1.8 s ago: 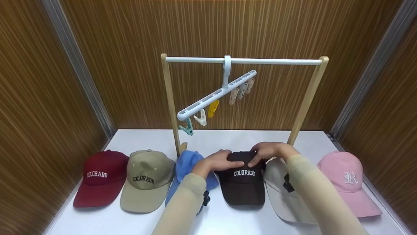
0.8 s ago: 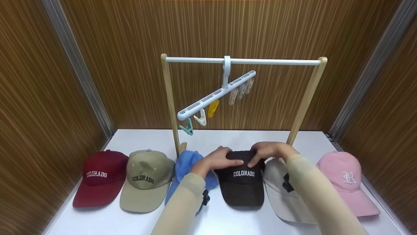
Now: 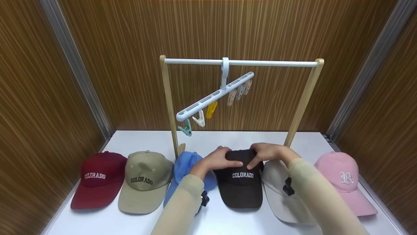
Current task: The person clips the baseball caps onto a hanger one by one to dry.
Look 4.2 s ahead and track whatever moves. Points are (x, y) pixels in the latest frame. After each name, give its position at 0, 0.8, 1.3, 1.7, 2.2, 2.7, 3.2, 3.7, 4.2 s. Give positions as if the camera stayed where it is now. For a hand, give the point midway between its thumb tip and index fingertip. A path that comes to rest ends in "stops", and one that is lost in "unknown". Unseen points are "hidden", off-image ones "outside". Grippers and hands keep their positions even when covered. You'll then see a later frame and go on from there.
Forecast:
dark brown Colorado baseball cap: (240, 178) (240, 177) (239, 176) (240, 173) (240, 172) stops
left hand: (240, 157) (241, 157) (241, 155) (241, 151) (241, 149) (243, 146) stops
right hand: (251, 158) (251, 157) (251, 156) (252, 153) (253, 151) (254, 148) stops

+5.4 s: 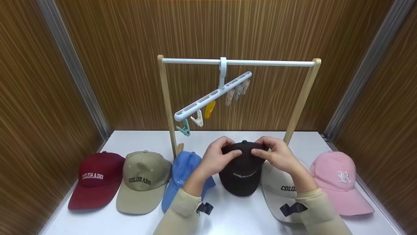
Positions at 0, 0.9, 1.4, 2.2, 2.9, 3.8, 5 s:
dark brown Colorado baseball cap: (241, 168) (242, 161) (241, 157) (240, 156) (239, 157) stops
left hand: (242, 147) (242, 138) (241, 133) (239, 131) (239, 132) stops
right hand: (256, 149) (257, 141) (256, 137) (254, 130) (252, 124) (257, 103) (254, 85)

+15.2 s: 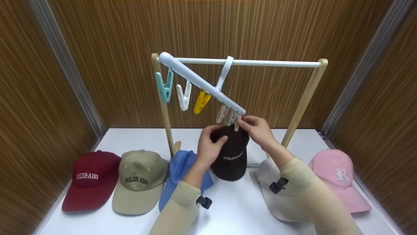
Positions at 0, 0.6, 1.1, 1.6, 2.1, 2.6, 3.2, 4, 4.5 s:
dark brown Colorado baseball cap: (230, 153) (231, 151) (233, 150) (234, 150) (236, 151) (239, 150) (243, 151) stops
left hand: (227, 130) (227, 132) (227, 134) (228, 138) (229, 140) (232, 143) (239, 146) (254, 156) (264, 160)
right hand: (241, 118) (242, 124) (245, 126) (248, 129) (251, 137) (258, 143) (270, 144) (280, 149) (286, 150)

